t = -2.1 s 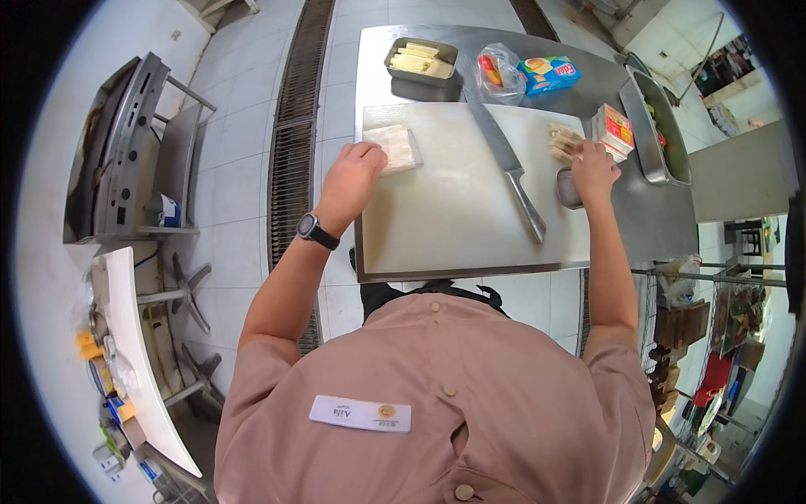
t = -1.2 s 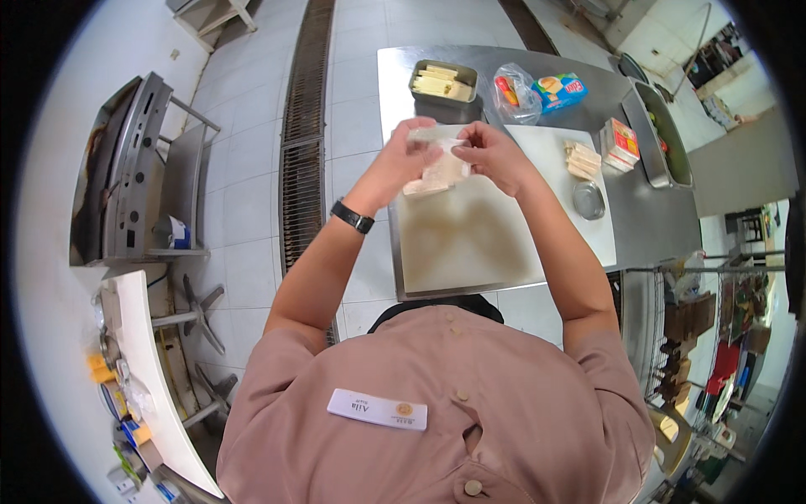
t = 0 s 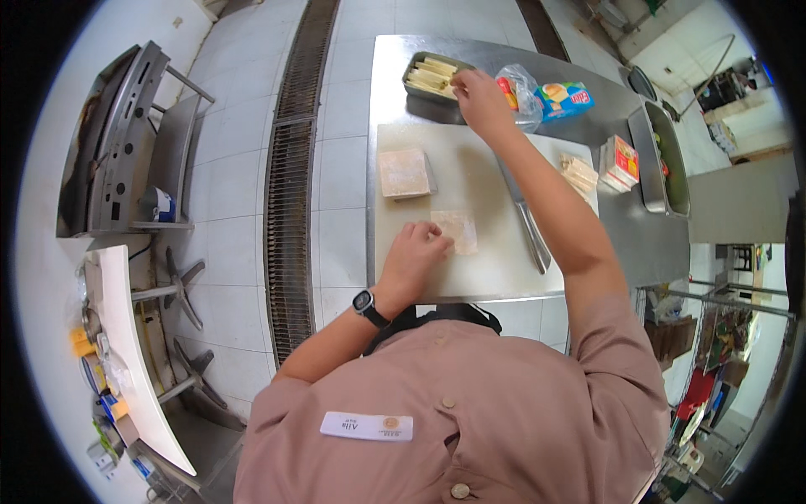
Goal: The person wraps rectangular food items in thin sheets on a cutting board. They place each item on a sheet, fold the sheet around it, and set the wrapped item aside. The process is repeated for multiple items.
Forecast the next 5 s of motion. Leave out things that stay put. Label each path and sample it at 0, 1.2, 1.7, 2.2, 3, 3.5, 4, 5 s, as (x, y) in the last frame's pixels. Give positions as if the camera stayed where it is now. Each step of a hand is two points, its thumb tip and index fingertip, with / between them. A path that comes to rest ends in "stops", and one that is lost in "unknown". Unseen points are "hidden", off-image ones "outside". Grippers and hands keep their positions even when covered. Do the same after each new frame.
pale yellow cheese stick: hidden (426, 79) (484, 136) (445, 233) (459, 232) (459, 227) hidden hidden
left hand: (438, 256)/(449, 242) (443, 255)/(445, 245) (439, 253)/(439, 245) (439, 241)/(438, 221) (444, 248)/(450, 228) (445, 233)/(448, 226) (442, 214)/(443, 204) (429, 237)/(433, 218)
right hand: (456, 90)/(455, 81) (423, 85)/(424, 76) (477, 131)/(471, 126) (463, 237)/(452, 222) (475, 258)/(471, 248) (471, 229)/(471, 219) (464, 234)/(459, 224) (477, 233)/(477, 216)

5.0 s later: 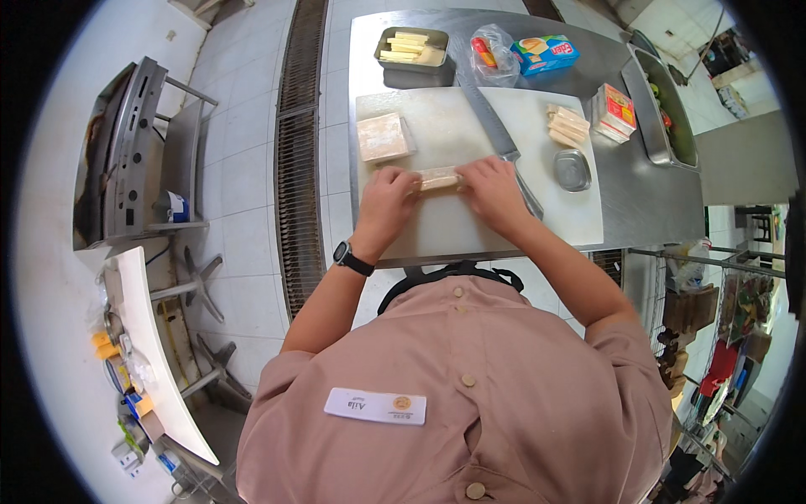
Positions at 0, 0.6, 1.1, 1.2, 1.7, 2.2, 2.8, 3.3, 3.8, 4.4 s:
thin spring roll wrapper: (438, 179) (435, 172) (424, 178) (424, 176) (434, 174) (431, 169) (439, 155) (565, 127) stops
left hand: (416, 193)/(417, 173) (451, 241)/(453, 201) (446, 242)/(449, 205) (447, 242)/(450, 204) (445, 243)/(452, 204) (448, 241)/(452, 189) (444, 197)/(430, 138) (386, 155)/(389, 142) (376, 147)/(378, 139) (351, 158)/(348, 147)
right hand: (466, 186)/(463, 168) (538, 172)/(542, 153) (435, 187)/(422, 173) (449, 185)/(437, 170) (466, 182)/(457, 168) (453, 174)/(448, 168) (455, 163)/(450, 151) (576, 135)/(576, 123) (429, 139)/(418, 127) (386, 145)/(383, 144)

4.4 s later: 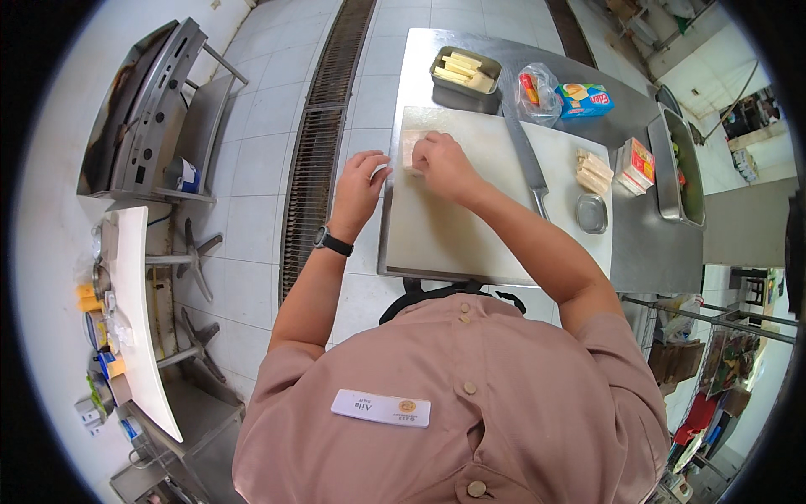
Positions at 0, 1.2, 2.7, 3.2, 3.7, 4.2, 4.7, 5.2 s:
thin spring roll wrapper: (417, 151) (476, 217) (476, 216) (471, 211) stops
pale yellow cheese stick: hidden hidden (478, 68) (466, 218) (475, 217) (473, 218) hidden hidden
left hand: (387, 169)/(386, 158) (466, 226)/(461, 198) (457, 241)/(462, 232) (452, 240)/(459, 232) (460, 230)/(462, 221) (457, 219)/(459, 213) (464, 231)/(472, 214) (461, 221)/(461, 210)
right hand: (423, 163)/(420, 162) (499, 190)/(500, 172) (475, 74)/(474, 77) (478, 222)/(476, 213) (491, 231)/(483, 211) (488, 220)/(484, 213) (486, 226)/(483, 216) (493, 221)/(486, 208)

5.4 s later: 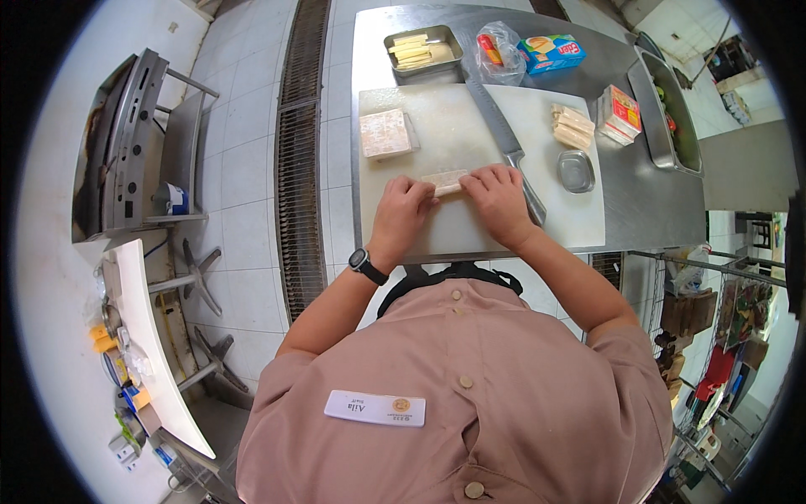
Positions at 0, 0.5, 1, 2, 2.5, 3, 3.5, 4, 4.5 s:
thin spring roll wrapper: (447, 184) (447, 186) (437, 192) (441, 183) (436, 168) (571, 130) stops
thin spring roll wrapper: hidden hidden hidden hidden hidden hidden (388, 132) (378, 111) (407, 131)
thin spring roll wrapper: hidden hidden hidden hidden hidden hidden hidden (377, 105) (405, 130)
left hand: (434, 200)/(431, 188) (453, 237)/(454, 195) (449, 239)/(448, 195) (453, 230)/(448, 179) (450, 199)/(429, 142) (386, 158)/(388, 141) (379, 147)/(377, 144) (364, 103)/(362, 102) (403, 122)/(406, 115)
right hand: (474, 193)/(465, 177) (553, 181)/(569, 165) (440, 201)/(425, 180) (463, 187)/(459, 180) (450, 181)/(444, 166) (584, 137)/(584, 123) (501, 127)/(497, 108) (381, 107)/(385, 98) (410, 112)/(414, 113)

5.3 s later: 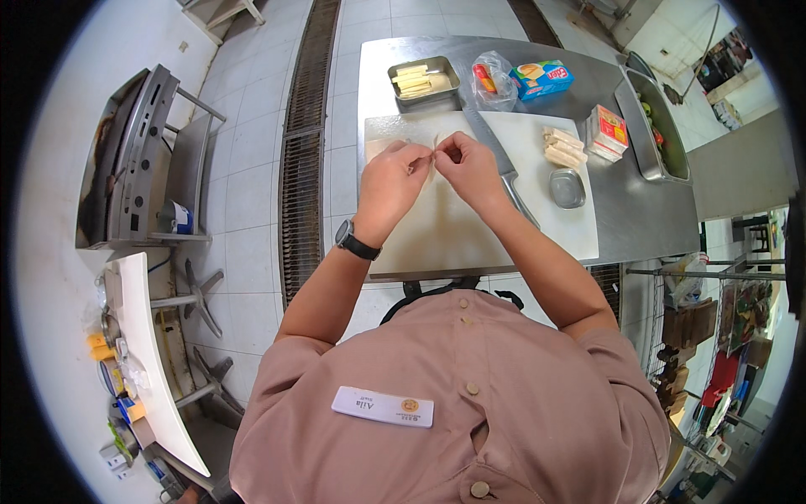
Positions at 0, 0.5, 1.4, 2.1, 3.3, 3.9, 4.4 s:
thin spring roll wrapper: (433, 157) (436, 166) (445, 181) (456, 165) (461, 200) (453, 221) (453, 217)
thin spring roll wrapper: (432, 157) (436, 166) (441, 178) (439, 162) (393, 164) stops
left hand: (425, 161)/(426, 153) (429, 166)/(429, 162) (438, 165)/(440, 168) (420, 157)/(425, 159) (453, 208)/(451, 183) (447, 219)/(466, 210) (430, 213)/(439, 198)
right hand: (436, 155)/(441, 154) (442, 163)/(445, 162) (448, 164)/(449, 165) (470, 163)/(474, 162) (479, 201)/(476, 175) (468, 217)/(461, 200) (469, 202)/(464, 195)

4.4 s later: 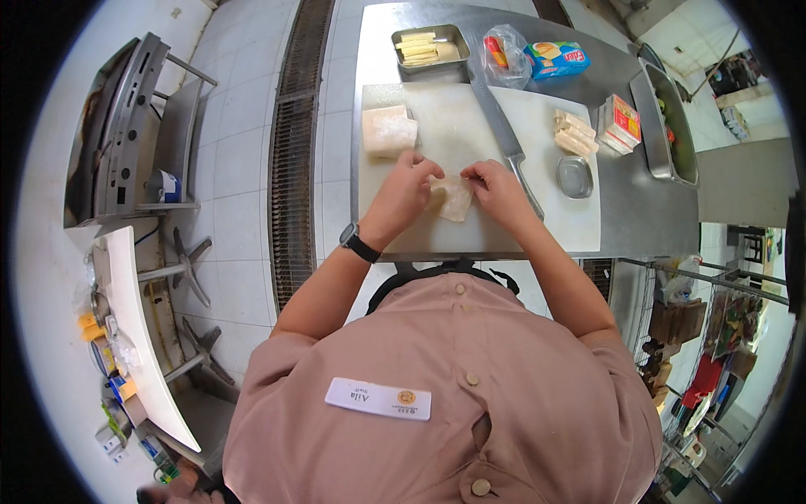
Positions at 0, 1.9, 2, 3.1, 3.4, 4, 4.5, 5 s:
left hand: (428, 190)/(440, 175) (422, 224)/(434, 217) (421, 223)/(433, 216) (429, 200)/(433, 191) (431, 199)/(438, 190) (434, 210)/(440, 198) (432, 202)/(433, 191) (432, 192)/(429, 185)
right hand: (470, 181)/(465, 174) (450, 206)/(455, 199) (451, 207)/(456, 200) (466, 209)/(465, 198) (465, 204)/(463, 196) (460, 210)/(461, 198) (465, 198)/(468, 195) (472, 190)/(473, 181)

